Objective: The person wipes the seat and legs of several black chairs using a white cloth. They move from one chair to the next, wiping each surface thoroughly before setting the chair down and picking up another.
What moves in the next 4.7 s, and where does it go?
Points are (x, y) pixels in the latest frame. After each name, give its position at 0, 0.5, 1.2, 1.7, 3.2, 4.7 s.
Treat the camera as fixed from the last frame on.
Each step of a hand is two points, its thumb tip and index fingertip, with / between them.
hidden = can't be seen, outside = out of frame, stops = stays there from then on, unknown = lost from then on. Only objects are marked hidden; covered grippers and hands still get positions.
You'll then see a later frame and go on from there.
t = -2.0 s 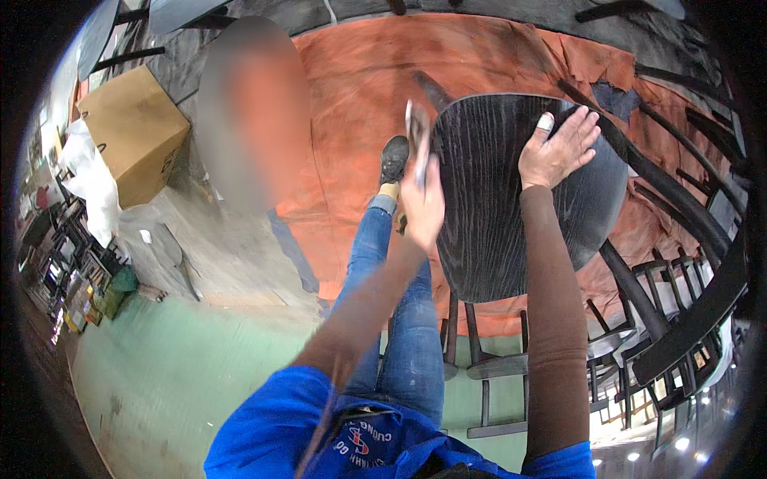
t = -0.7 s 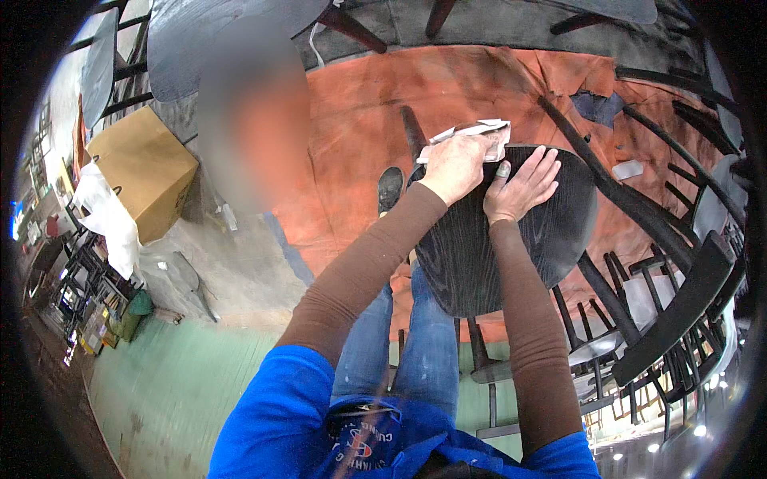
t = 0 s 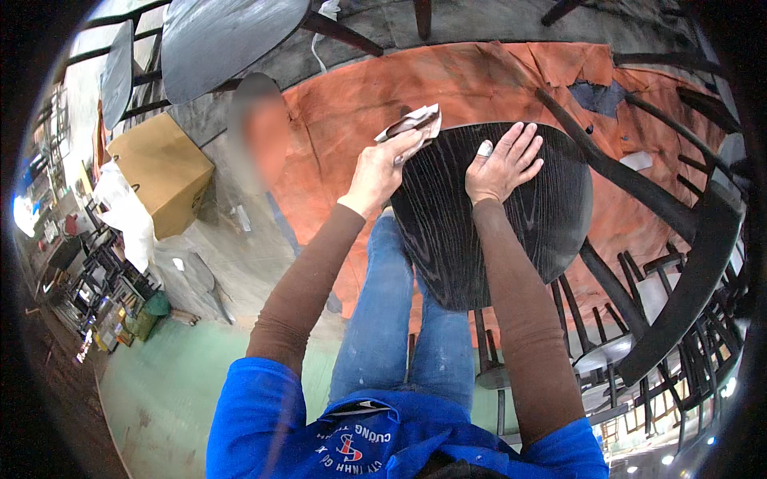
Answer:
folded white cloth: (413, 125) (458, 122) (448, 124) (557, 130) (471, 118) (549, 172)
left hand: (405, 154)/(423, 136) (440, 143)/(465, 127) (429, 146)/(460, 129) (534, 137)/(556, 140) (451, 136)/(478, 126) (541, 201)/(564, 193)
right hand: (486, 141)/(521, 123) (478, 151)/(516, 141) (467, 155)/(505, 143) (456, 158)/(492, 147) (467, 153)/(508, 139) (714, 222)/(704, 211)

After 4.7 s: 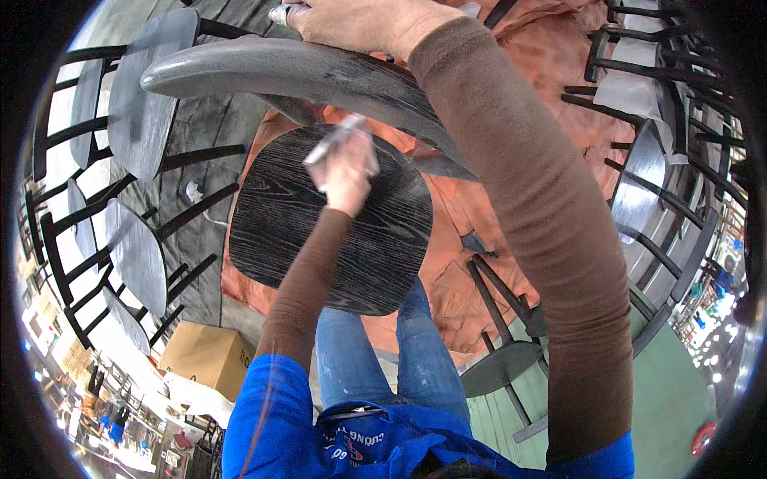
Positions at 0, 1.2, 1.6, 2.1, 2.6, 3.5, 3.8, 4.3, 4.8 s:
folded white cloth: (340, 150) (310, 162) (377, 181) (365, 171) (337, 154) (308, 156) (428, 211) (385, 178) (286, 155)
left hand: (367, 171)/(373, 144) (335, 167)/(330, 144) (383, 184)/(382, 162) (376, 180)/(376, 155) (354, 172)/(350, 145) (343, 171)/(349, 150) (435, 220)/(439, 201) (399, 193)/(399, 170) (319, 170)/(313, 136)
right hand: (287, 10)/(305, 15) (302, 52)/(308, 47) (305, 38)/(306, 39) (307, 45)/(308, 46) (296, 15)/(308, 19) (294, 15)/(309, 22) (306, 23)/(306, 22) (330, 10)/(319, 6) (321, 13)/(315, 11)

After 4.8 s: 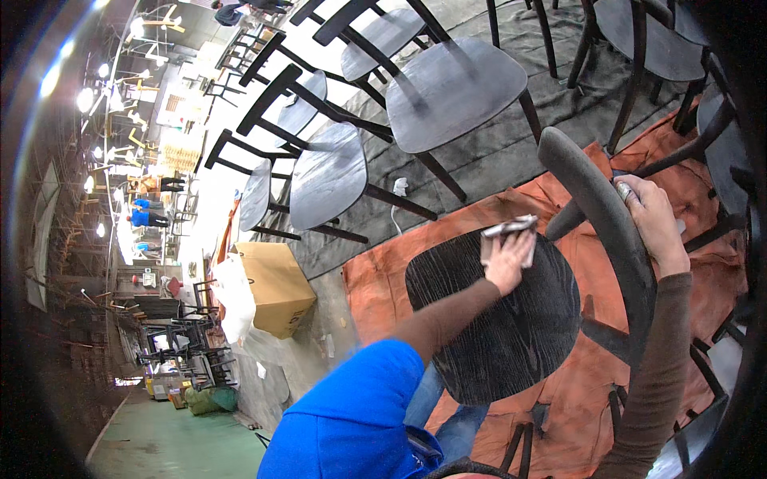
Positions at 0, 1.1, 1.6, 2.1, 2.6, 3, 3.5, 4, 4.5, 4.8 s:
folded white cloth: (508, 239) (501, 251) (531, 353) (533, 365) (484, 246) (507, 313) (511, 367) (488, 276) (471, 238) (529, 347)
left hand: (518, 270)/(536, 245) (507, 277)/(521, 262) (525, 365)/(545, 351) (527, 373)/(545, 358) (483, 277)/(498, 257) (498, 330)/(517, 319) (510, 377)/(522, 363) (486, 299)/(499, 281) (468, 263)/(484, 249) (518, 356)/(536, 345)
right hand: (625, 189)/(620, 180) (621, 184)/(621, 193) (619, 187)/(617, 198) (619, 181)/(616, 194) (621, 217)/(620, 220) (619, 231)/(619, 230) (621, 240)/(624, 233) (625, 248)/(631, 237) (615, 254)/(624, 238) (610, 259)/(621, 239)

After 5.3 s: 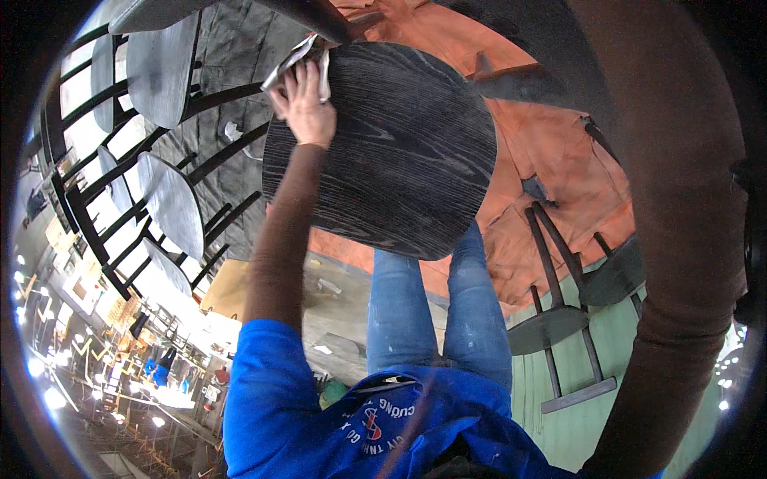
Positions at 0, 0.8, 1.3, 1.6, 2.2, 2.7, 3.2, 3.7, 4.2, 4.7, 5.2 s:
folded white cloth: (300, 69) (232, 144) (403, 221) (462, 205) (342, 174) (268, 163) (434, 199) (448, 195) (312, 161) (329, 154) (428, 191)
left hand: (322, 95)/(318, 60) (220, 136)/(222, 126) (363, 205)/(372, 196) (271, 204)/(278, 199) (283, 201)/(295, 195) (282, 200)/(295, 194) (277, 204)/(292, 198) (270, 206)/(288, 199) (267, 206)/(281, 201) (269, 206)/(284, 198) (270, 207)/(292, 197)
right hand: outside (292, 72)/(266, 1) (392, 226)/(391, 189) (475, 216)/(455, 184) (354, 181)/(333, 164) (279, 172)/(259, 156) (436, 205)/(421, 177) (438, 198)/(427, 166) (323, 172)/(300, 144) (335, 170)/(317, 134) (419, 201)/(407, 165)

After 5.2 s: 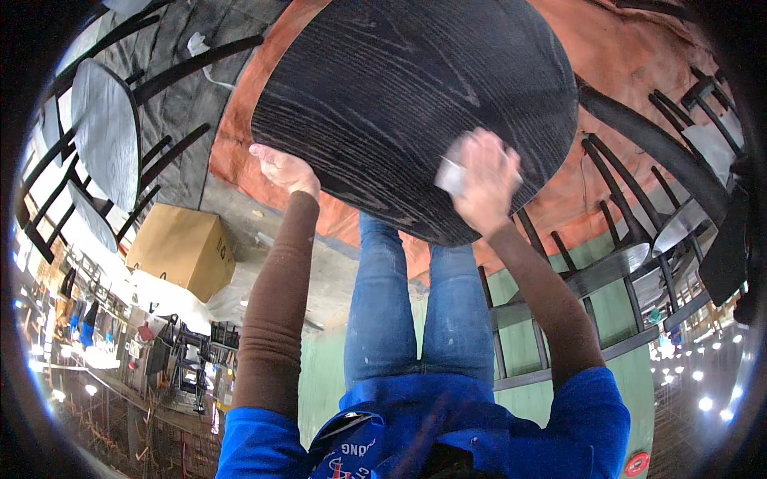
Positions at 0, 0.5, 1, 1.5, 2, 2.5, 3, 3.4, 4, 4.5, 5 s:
folded white cloth: (467, 170) (405, 160) (266, 109) (407, 186) (428, 219) (245, 138) (366, 188) (398, 204) (308, 147) (314, 143) (456, 237)
left hand: (247, 147)/(271, 136) (245, 146)/(266, 138) (244, 148)/(267, 123) (247, 143)/(270, 119) (333, 168)/(352, 158) (341, 207)/(355, 202) (335, 213)/(349, 206) (354, 215)/(367, 207) (341, 212)/(355, 202) (339, 206)/(355, 198) (335, 203)/(350, 195)
right hand: (447, 177)/(456, 134) (398, 170)/(384, 137) (275, 133)/(252, 104) (404, 199)/(386, 166) (425, 219)/(408, 192) (258, 134)/(227, 113) (369, 194)/(329, 180) (394, 205)/(369, 182) (322, 161)/(294, 136) (327, 159)/(296, 135) (449, 232)/(441, 207)

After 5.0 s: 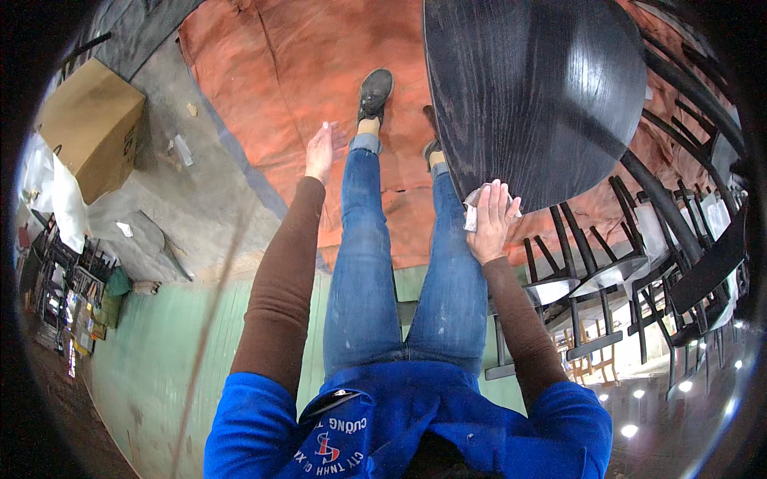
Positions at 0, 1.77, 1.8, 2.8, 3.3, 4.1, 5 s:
folded white cloth: (482, 210) hidden hidden (522, 174) outside (578, 42) (611, 125)
left hand: (324, 121)/(337, 122) outside/(407, 21) outside/(408, 21) outside/(397, 12) outside/(377, 10) outside/(368, 10) (394, 0)/(377, 14)
right hand: (468, 202)/(487, 173) outside outside (494, 161)/(532, 132) outside (547, 35)/(588, 28) (607, 98)/(628, 102)

